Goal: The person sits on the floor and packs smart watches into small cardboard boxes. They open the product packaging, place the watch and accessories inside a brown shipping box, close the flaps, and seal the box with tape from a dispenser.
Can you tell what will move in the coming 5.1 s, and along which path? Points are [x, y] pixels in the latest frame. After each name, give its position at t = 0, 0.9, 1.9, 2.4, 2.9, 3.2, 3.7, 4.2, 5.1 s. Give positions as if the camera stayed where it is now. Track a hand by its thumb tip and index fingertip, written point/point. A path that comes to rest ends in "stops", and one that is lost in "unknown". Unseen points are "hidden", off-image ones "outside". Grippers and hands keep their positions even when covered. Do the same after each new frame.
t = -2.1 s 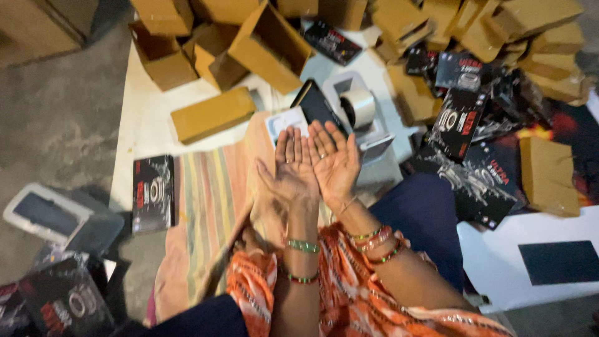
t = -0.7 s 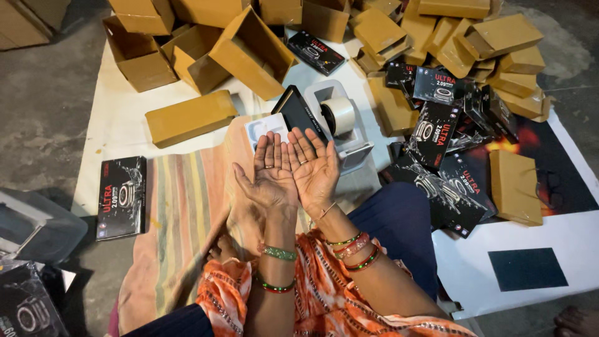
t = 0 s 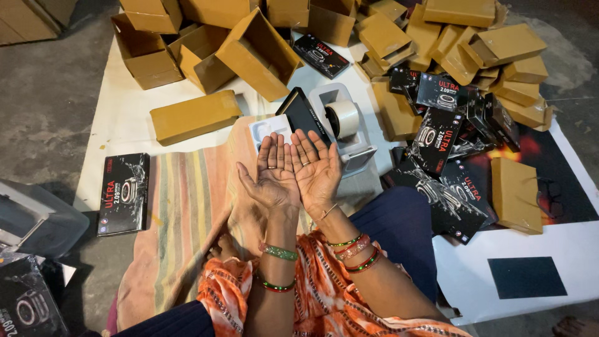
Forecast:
white plastic watch tray: [271, 130] [273, 148] [265, 150] [262, 144] [250, 135] [251, 135] [281, 110] [270, 157] [257, 167]
long ridged black watch strap: hidden hidden [281, 167] [277, 162] [263, 158] [255, 156] [240, 152] [199, 152] [198, 168]
white paper leaflet: hidden [274, 200] [274, 200] [274, 203] [260, 202] [251, 201] [242, 192] [223, 196] [221, 198]
white charging cable: hidden hidden hidden hidden hidden hidden [272, 164] [237, 168] [225, 177]
left hand: [235, 165]/[269, 139] [252, 161]/[245, 161] [260, 151]/[250, 152] [260, 154]/[251, 150] [265, 156]/[262, 139] [264, 158]/[264, 145] [249, 155]/[255, 140] [205, 155]/[215, 138] [206, 171]/[223, 162]
right hand: [337, 144]/[309, 133] [301, 160]/[303, 145] [290, 169]/[291, 168] [287, 169]/[297, 157] [256, 174]/[262, 147] [258, 172]/[248, 157] [309, 126]/[307, 102] [301, 170]/[295, 152] [275, 154]/[265, 139]

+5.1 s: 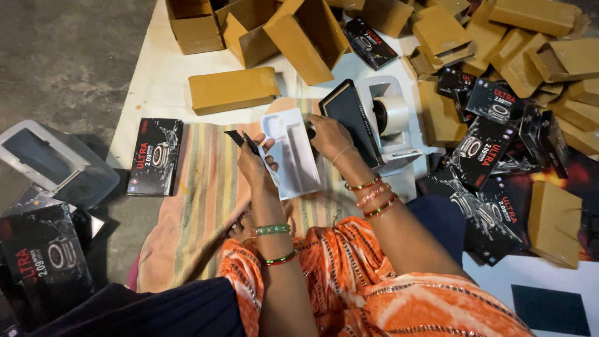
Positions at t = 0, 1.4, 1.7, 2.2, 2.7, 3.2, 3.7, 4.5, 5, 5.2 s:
black smart watch body: [310, 132] [327, 118] [321, 123] [293, 125] [288, 124] stops
short black watch strap: hidden hidden hidden hidden hidden [304, 123] [314, 141] stops
long ridged black watch strap: [239, 139] [241, 132] [243, 130] [249, 127] [253, 124] [268, 119] [255, 125] [335, 94] [318, 155] [318, 157]
white paper leaflet: [271, 172] [281, 170] [280, 170] [287, 172] [292, 178] [301, 190] [298, 186] [296, 181] [301, 184] [301, 183]
white charging cable: [263, 152] [280, 157] [278, 157] hidden hidden hidden [277, 144] [286, 149] hidden hidden
left hand: [246, 143]/[263, 136] [247, 134]/[263, 123] [248, 129]/[265, 123] [258, 131]/[274, 128] [265, 127]/[275, 135] [276, 125]/[289, 132] [263, 127]/[279, 131] [272, 123]/[296, 137] [279, 133]/[284, 139] [280, 133]/[284, 139]
right hand: [316, 135]/[308, 119] [321, 126]/[326, 100] [319, 126]/[337, 100] [295, 118]/[294, 110] [290, 115]/[291, 111] [316, 116]/[319, 108] [320, 159]/[320, 157] [344, 88]/[340, 93] [316, 146]/[320, 140] [314, 150]/[322, 134]

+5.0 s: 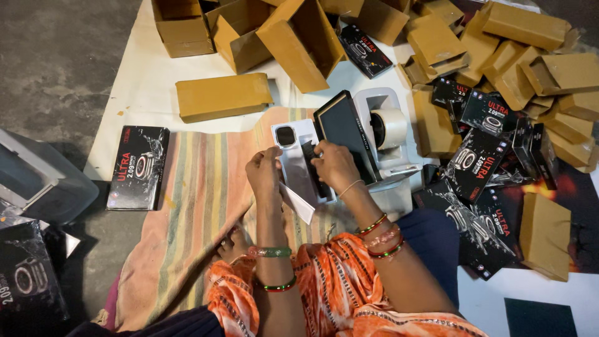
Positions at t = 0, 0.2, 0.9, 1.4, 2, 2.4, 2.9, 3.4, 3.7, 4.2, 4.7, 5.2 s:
long ridged black watch strap: [315, 171] [315, 174] [320, 181] [321, 183] [317, 181] [318, 182] [321, 184] [323, 187] [323, 187] [323, 187] [323, 187] hidden
white paper leaflet: [297, 202] [297, 202] [300, 209] [303, 211] [297, 190] [289, 184] [297, 183] [347, 166] [341, 163] [303, 145] [307, 159] [307, 159]
white charging cable: hidden hidden hidden [281, 162] [271, 158] [277, 154] [283, 152] [297, 160] [302, 164] [302, 164] hidden hidden
black ULTRA watch box: [347, 134] [347, 134] [347, 134] [347, 134] [347, 134] [347, 134] [347, 134] [347, 134] [347, 134] [347, 134] [360, 145] [331, 153]
left hand: [274, 148]/[279, 153] [275, 148]/[279, 154] [285, 158]/[290, 155] [291, 159]/[290, 164] [267, 142]/[274, 138] [268, 142]/[275, 134] [284, 146]/[280, 137] [297, 161]/[289, 149] [278, 160]/[272, 150] [284, 170]/[279, 165] [281, 163]/[274, 158] [288, 159]/[281, 157]
right hand: [313, 162]/[317, 155] [311, 166]/[320, 149] [315, 161]/[317, 143] [311, 154]/[318, 133] [313, 171]/[311, 159] [307, 196]/[305, 180] [302, 207]/[308, 188] [350, 172]/[359, 155] [344, 166]/[350, 163] [304, 160]/[306, 151] [368, 163]/[383, 149] [328, 189]/[340, 168]

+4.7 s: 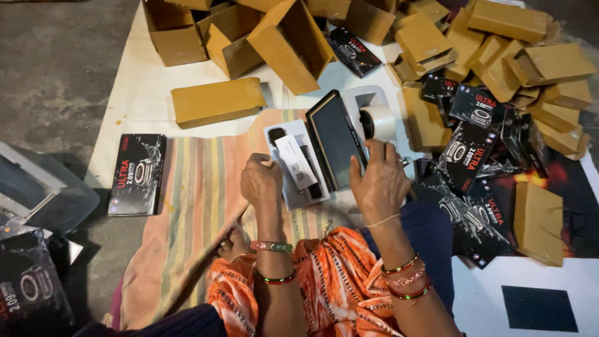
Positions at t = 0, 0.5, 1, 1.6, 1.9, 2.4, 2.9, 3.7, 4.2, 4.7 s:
black ULTRA watch box: [337, 139] [310, 148] [303, 153] [313, 151] [322, 150] [314, 149] [317, 143] [336, 104] [338, 120] [364, 154]
brown cardboard shipping box: [217, 102] [217, 102] [217, 102] [217, 102] [217, 102] [217, 102] [217, 102] [219, 109] [254, 54] [313, 145]
left hand: [272, 163]/[266, 159] [279, 160]/[272, 159] [277, 160]/[274, 157] [295, 157]/[284, 164] [305, 157]/[289, 160] [294, 153]/[282, 154] [257, 114]/[258, 117] [239, 126]/[231, 77] [230, 34]/[238, 28] [308, 142]/[291, 116]
right hand: [355, 159]/[368, 145] [318, 187]/[329, 166] [298, 189]/[327, 151] [303, 201]/[311, 159] [311, 203]/[316, 160] [311, 191]/[348, 162] [312, 190]/[341, 155] [322, 172]/[324, 160] [333, 173]/[335, 154] [304, 197]/[308, 167]

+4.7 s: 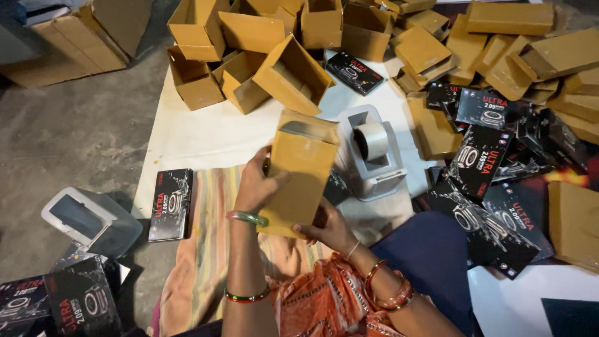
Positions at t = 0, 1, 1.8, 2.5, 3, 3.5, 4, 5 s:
black ULTRA watch box: [335, 188] [335, 188] [322, 186] [433, 151] [392, 153] [340, 146] [254, 154] [278, 155]
brown cardboard shipping box: [298, 176] [264, 198] [266, 201] [289, 178] [292, 179] [286, 181] [272, 174] [306, 163]
left hand: [293, 174]/[279, 150] [279, 215]/[269, 163] [296, 219]/[285, 161] [341, 189]/[321, 141] [353, 180]/[320, 123] [349, 186]/[313, 125] [326, 175]/[275, 122] [349, 172]/[296, 124]
right hand: [297, 227]/[302, 196] [319, 218]/[345, 200] [338, 200]/[342, 196] [506, 148]/[511, 147] [457, 133]/[480, 124] [387, 100]/[402, 80] [293, 136]/[301, 112] [364, 152]/[354, 122]

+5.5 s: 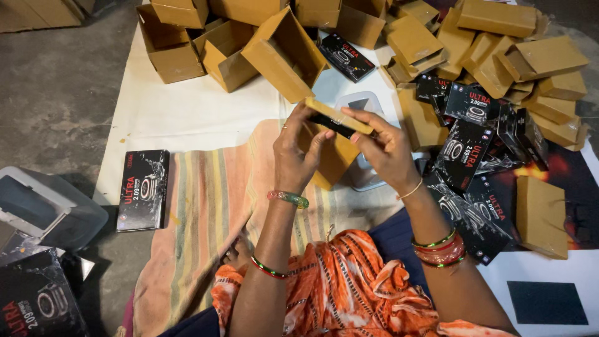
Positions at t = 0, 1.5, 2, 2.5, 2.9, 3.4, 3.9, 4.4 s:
brown cardboard shipping box: [329, 145] [317, 148] stops
strip of clear tape: hidden hidden hidden hidden [361, 140] [337, 124] [324, 117] [324, 121]
left hand: [333, 130]/[312, 108] [321, 129]/[307, 103] [323, 127]/[322, 113] [326, 127]/[324, 111] [323, 126]/[322, 110] [319, 128]/[318, 112] [309, 129]/[320, 109] [327, 134]/[319, 114]
right hand: [353, 137]/[346, 112] [337, 131]/[339, 125] [339, 127]/[338, 118] [352, 165]/[349, 150] [357, 158]/[356, 154] [357, 124]/[368, 124] [321, 128]/[326, 127] [324, 125]/[347, 114]

